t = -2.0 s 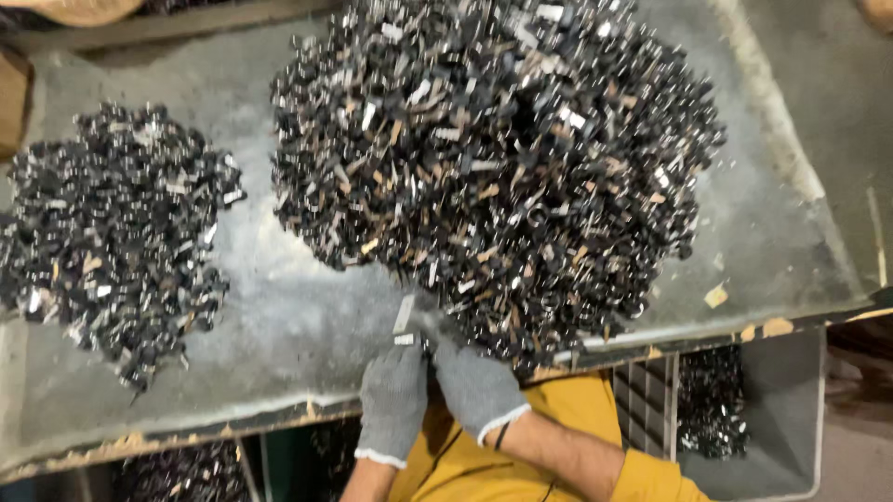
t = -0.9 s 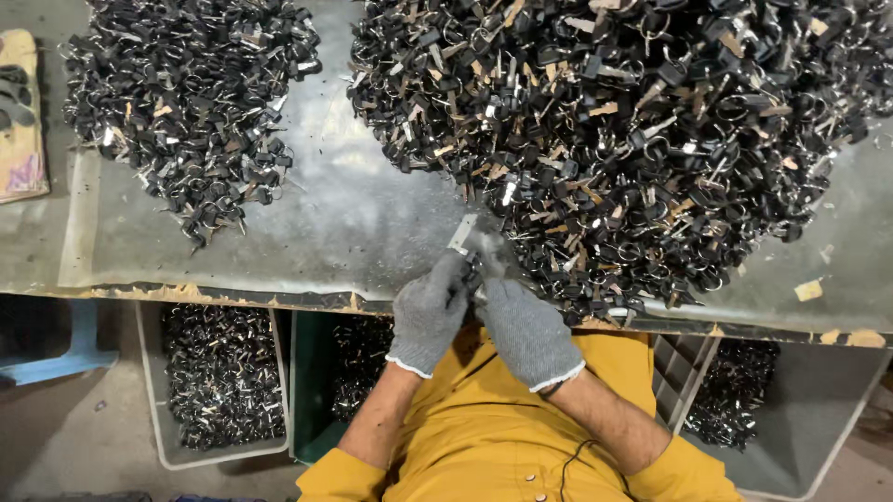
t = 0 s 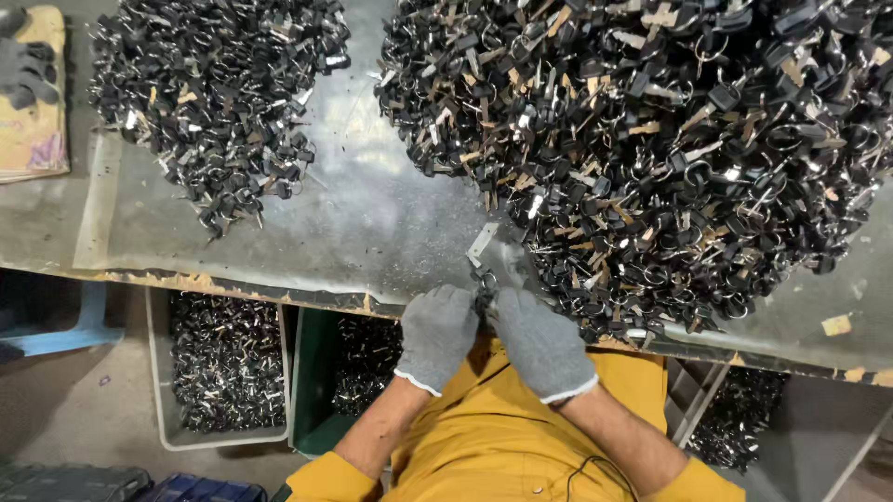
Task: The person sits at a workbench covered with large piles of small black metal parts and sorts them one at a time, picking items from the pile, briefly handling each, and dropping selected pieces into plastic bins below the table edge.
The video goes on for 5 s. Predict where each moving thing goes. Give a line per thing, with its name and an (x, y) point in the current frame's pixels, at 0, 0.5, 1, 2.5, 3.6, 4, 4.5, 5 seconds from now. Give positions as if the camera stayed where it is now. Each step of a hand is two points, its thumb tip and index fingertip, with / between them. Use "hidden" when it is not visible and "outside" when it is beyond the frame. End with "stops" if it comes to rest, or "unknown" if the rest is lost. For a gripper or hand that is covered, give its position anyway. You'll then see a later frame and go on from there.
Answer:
small metal hand tool: (489, 301) (485, 313) (480, 324) (495, 285) (497, 280) (498, 278) (488, 294) (490, 302)
black-headed keys on a ring: hidden hidden (492, 277) (479, 284) (475, 280) (477, 275) (484, 289) hidden
left hand: (470, 303)/(467, 301) (476, 308)/(471, 313) (481, 279)/(486, 253) (470, 296)/(469, 274) (470, 289)/(471, 269) (468, 301)/(461, 265) (470, 301)/(462, 304) (488, 196)/(485, 189)
right hand: (500, 316)/(511, 305) (506, 309)/(518, 311) (479, 343)/(494, 326) (494, 308)/(510, 300) (499, 316)/(502, 311) (490, 297)/(506, 279) (488, 309)/(505, 307) (491, 319)/(509, 310)

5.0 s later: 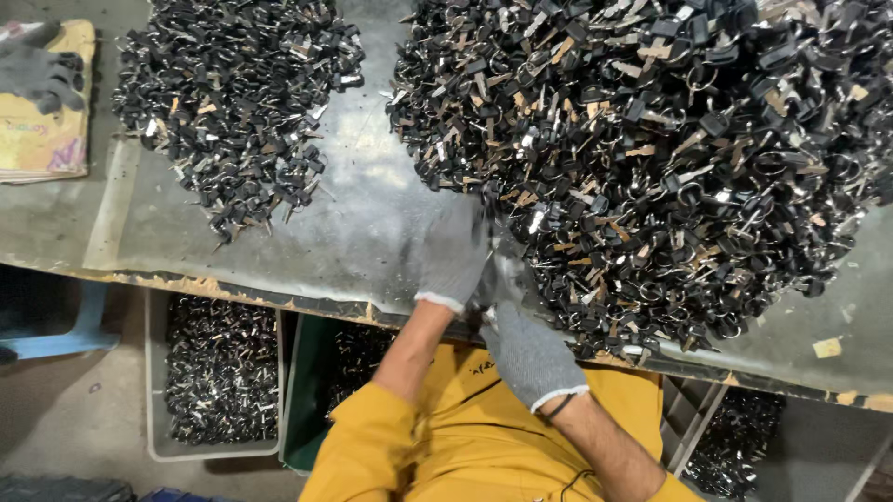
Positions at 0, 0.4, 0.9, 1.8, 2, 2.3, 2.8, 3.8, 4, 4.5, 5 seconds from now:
small metal hand tool: (488, 317) (492, 317) (486, 305) hidden hidden hidden hidden (492, 319) (486, 348) (569, 362) (499, 284)
left hand: (489, 213)/(487, 206) (469, 303)/(471, 267) (468, 302)/(476, 285) (472, 311)/(483, 295) (463, 304)/(465, 269) (469, 302)/(474, 296) (464, 311)/(484, 287) (470, 330)/(452, 332) (450, 290)/(464, 264) (465, 299)/(470, 289) (458, 315)/(464, 303)
right hand: (489, 333)/(507, 325) (490, 332)/(509, 318) (486, 324)/(504, 316) (502, 317)/(506, 315) (495, 321)/(512, 317) (495, 307)/(503, 305) (487, 323)/(496, 317) (495, 334)/(515, 329) (486, 368)/(498, 353) (579, 371)/(576, 348) (497, 292)/(511, 285)

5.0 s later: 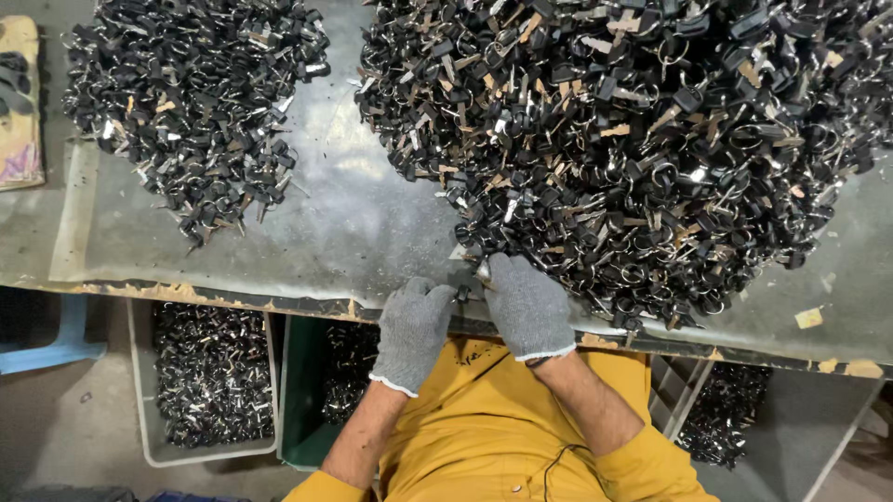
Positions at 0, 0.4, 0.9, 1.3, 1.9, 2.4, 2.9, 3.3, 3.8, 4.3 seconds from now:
small metal hand tool: (484, 272) (486, 309) (531, 311) (469, 327) (462, 298) (456, 309) (476, 328) (482, 328) (489, 329) (481, 307)
black-headed keys on a ring: (462, 286) (461, 300) (465, 300) (455, 307) (454, 300) (454, 294) (443, 298) (445, 297) hidden hidden
black-headed keys on a ring: hidden hidden hidden hidden hidden hidden (484, 291) (484, 291) (484, 291) (466, 300)
left hand: (445, 305)/(450, 293) (438, 307)/(451, 287) (442, 305)/(455, 289) (445, 307)/(418, 259) (441, 305)/(445, 298) (437, 307)/(451, 283) (447, 320)/(422, 290) (456, 322)/(417, 284) (400, 257)/(402, 256) (463, 308)/(456, 298)
right hand: (483, 280)/(496, 273) (487, 316)/(500, 311) (523, 325)/(550, 327) (465, 343)/(487, 331) (478, 314)/(481, 307) (467, 316)/(476, 311) (478, 349)/(489, 327) (482, 350)/(492, 327) (485, 346)/(497, 333) (480, 327)/(496, 310)

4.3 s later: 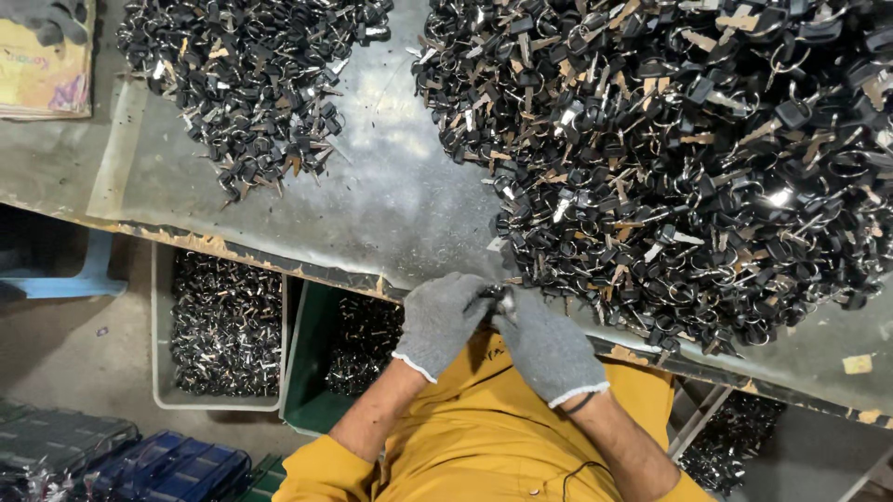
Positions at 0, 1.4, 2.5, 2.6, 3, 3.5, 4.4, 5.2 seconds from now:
small metal hand tool: (505, 301) (500, 297) hidden hidden hidden hidden (488, 331) (498, 291)
left hand: (487, 300)/(481, 289) (478, 298)/(480, 279) (468, 299)/(479, 275) (471, 300)/(479, 278) (469, 310)/(482, 294) (475, 309)/(488, 293) (486, 284)/(516, 261) (444, 262)/(448, 252)
right hand: (502, 322)/(520, 307) (510, 311)/(527, 309) (505, 316)/(511, 302) (503, 319)/(510, 312) (501, 329)/(509, 316) (493, 315)/(505, 318) (486, 350)/(497, 335) (493, 306)/(513, 298)

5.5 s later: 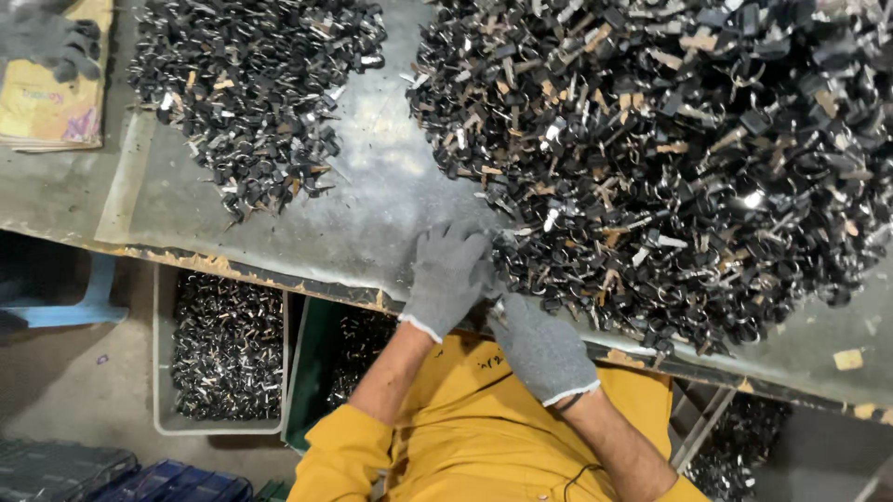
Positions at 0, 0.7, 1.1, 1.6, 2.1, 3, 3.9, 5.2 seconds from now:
black-headed keys on a ring: hidden (487, 260) (496, 292) (476, 292) (478, 293) (482, 273) (485, 285) (478, 284)
left hand: (483, 260)/(488, 246) (505, 263)/(490, 245) (478, 298)/(486, 270) (465, 302)/(468, 290) (470, 298)/(470, 287) (464, 307)/(476, 287) (472, 317)/(464, 319) (464, 305)/(469, 284)

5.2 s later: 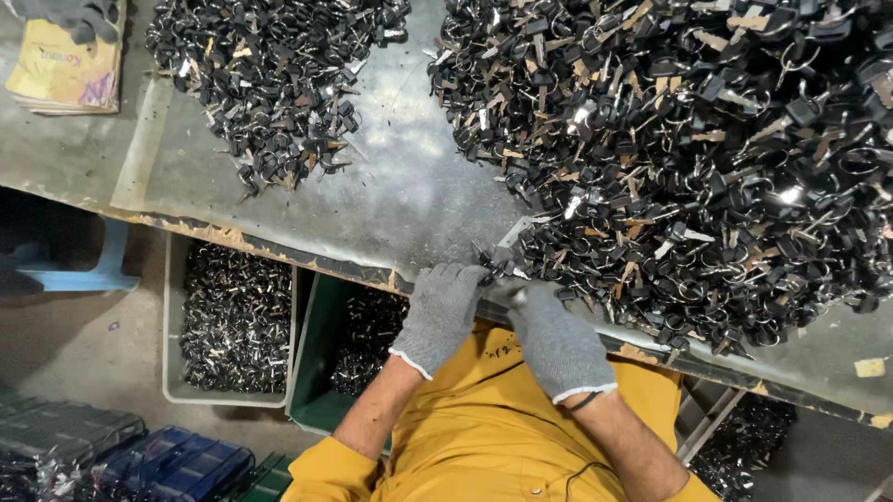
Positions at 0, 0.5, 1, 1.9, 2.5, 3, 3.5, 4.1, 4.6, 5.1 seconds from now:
small metal hand tool: (516, 297) (501, 294) (500, 291) (497, 286) (504, 284) (485, 294) (499, 297) (501, 315) (508, 286) (498, 283)
black-headed keys on a ring: (490, 271) (496, 283) (496, 289) (486, 267) (489, 269) (485, 269) (488, 279) (486, 272) (487, 266) (479, 266)
left hand: (474, 291)/(481, 271) (479, 299)/(483, 285) (478, 305)/(482, 296) (479, 289)/(473, 273) (476, 290)/(472, 281) (464, 290)/(476, 267) (477, 295)/(468, 296) (473, 295)/(468, 279) (471, 290)/(466, 270) (470, 291)/(469, 293)
right hand: (514, 315)/(529, 304) (498, 318)/(517, 310) (515, 305)/(523, 299) (492, 305)/(511, 294) (498, 302)/(515, 298) (498, 305)/(508, 301) (499, 314)/(514, 299) (498, 330)/(514, 317) (505, 304)/(525, 291) (495, 299)/(511, 291)

